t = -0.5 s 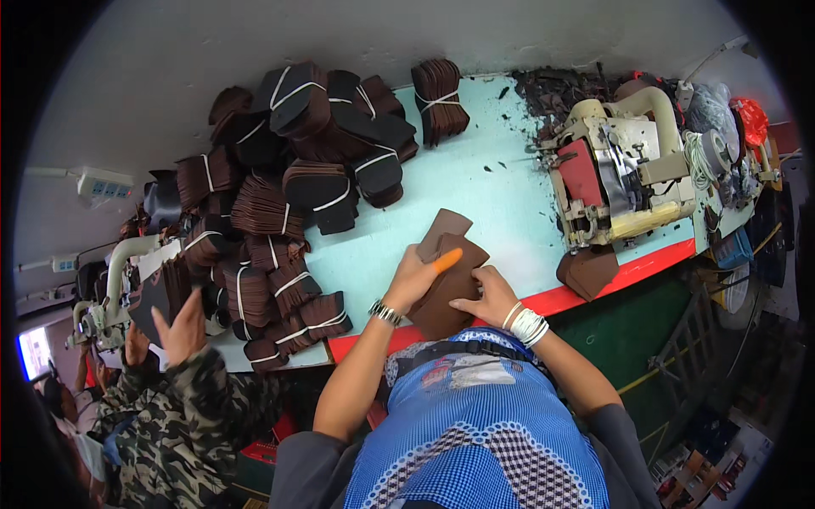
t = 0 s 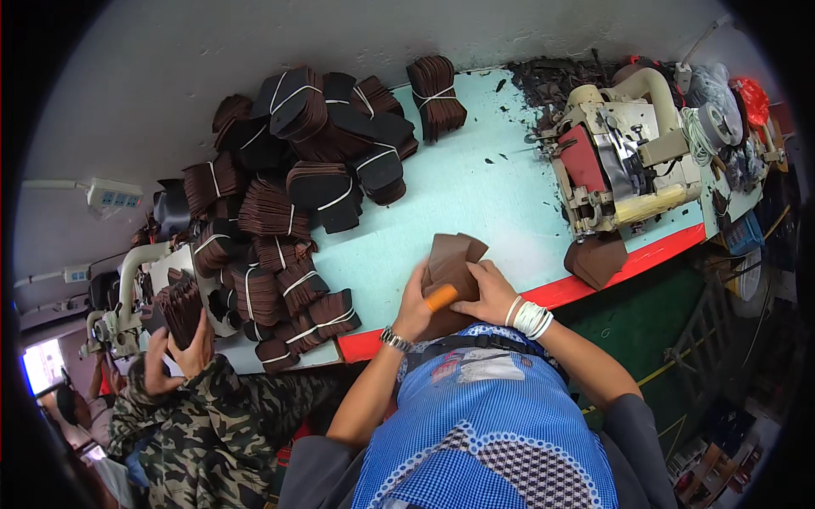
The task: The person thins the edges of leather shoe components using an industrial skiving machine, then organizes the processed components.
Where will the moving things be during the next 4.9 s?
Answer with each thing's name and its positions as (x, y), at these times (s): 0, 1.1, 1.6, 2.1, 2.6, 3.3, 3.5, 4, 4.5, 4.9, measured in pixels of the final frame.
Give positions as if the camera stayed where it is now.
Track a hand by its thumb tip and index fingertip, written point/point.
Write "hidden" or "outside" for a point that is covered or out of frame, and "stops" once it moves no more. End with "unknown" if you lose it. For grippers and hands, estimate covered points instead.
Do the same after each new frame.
stack of brown leather pieces: (451, 282) (581, 315) (619, 310) (616, 294) (642, 264) (635, 293) (635, 278) (641, 252) (611, 251) (617, 240)
left hand: (445, 285)/(439, 263) (598, 280)/(547, 232) (624, 270)/(588, 225) (633, 285)/(593, 242) (579, 351)/(572, 322) (656, 274)/(629, 223) (661, 267)/(636, 217) (640, 224)/(624, 197) (597, 213)/(593, 226) (604, 218)/(595, 221)
right hand: (452, 311)/(466, 267) (615, 331)/(557, 309) (643, 306)/(587, 289) (632, 308)/(588, 298) (664, 298)/(621, 249) (640, 287)/(588, 281) (639, 268)/(596, 269) (654, 261)/(626, 240) (633, 246)/(617, 241) (641, 245)/(628, 236)

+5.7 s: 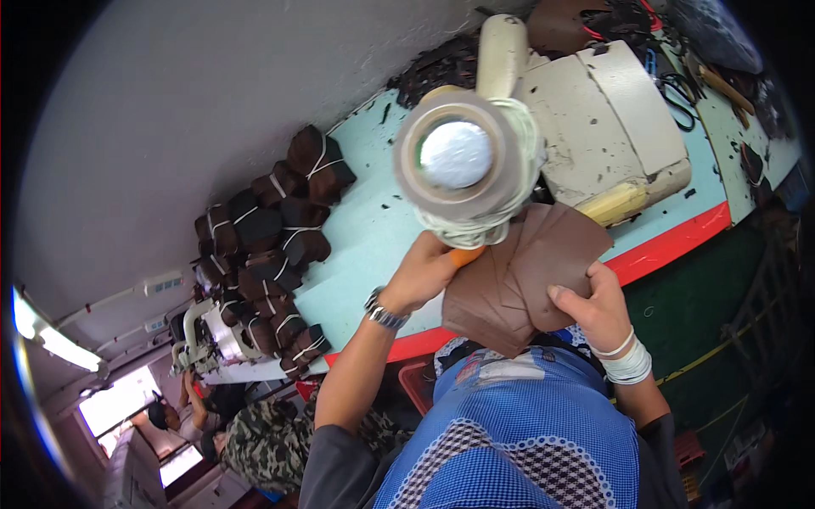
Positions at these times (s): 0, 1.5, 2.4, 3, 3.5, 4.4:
stack of brown leather pieces: (525, 277) (526, 271) (529, 267) (531, 268) (528, 267) (533, 262)
left hand: (487, 246)/(487, 250) (488, 246)/(489, 251) (474, 245)/(476, 262) (469, 250)/(471, 262) (469, 246)/(472, 264) (471, 251)/(480, 261)
right hand: (555, 289)/(552, 266) (554, 288)/(555, 264) (555, 288)/(568, 245) stops

